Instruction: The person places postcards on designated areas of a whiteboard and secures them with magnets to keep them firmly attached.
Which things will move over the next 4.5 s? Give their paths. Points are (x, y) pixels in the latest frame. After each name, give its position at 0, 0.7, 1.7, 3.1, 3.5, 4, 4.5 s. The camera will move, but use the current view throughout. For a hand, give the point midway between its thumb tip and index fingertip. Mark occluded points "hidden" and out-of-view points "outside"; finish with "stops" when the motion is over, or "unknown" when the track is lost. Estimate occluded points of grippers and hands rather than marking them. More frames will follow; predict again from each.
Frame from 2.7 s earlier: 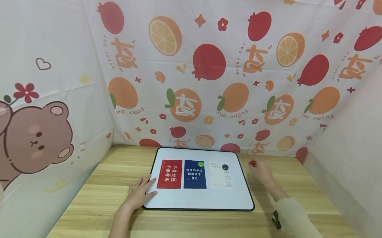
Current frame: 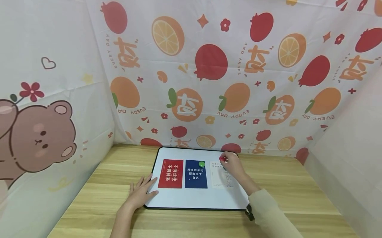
red round magnet: (223, 159) (220, 159) (212, 158) (201, 159) (197, 158) (192, 158) (186, 159)
right hand: (211, 160) (207, 160) (199, 160) (187, 159) (184, 160) (179, 160) (173, 161)

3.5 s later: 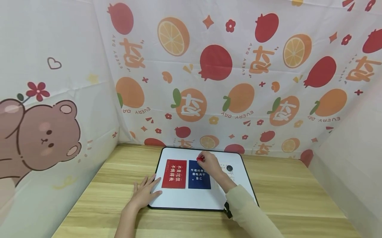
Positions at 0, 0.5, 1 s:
red round magnet: (201, 159) (196, 158) (190, 159)
right hand: (188, 160) (182, 160) (177, 161)

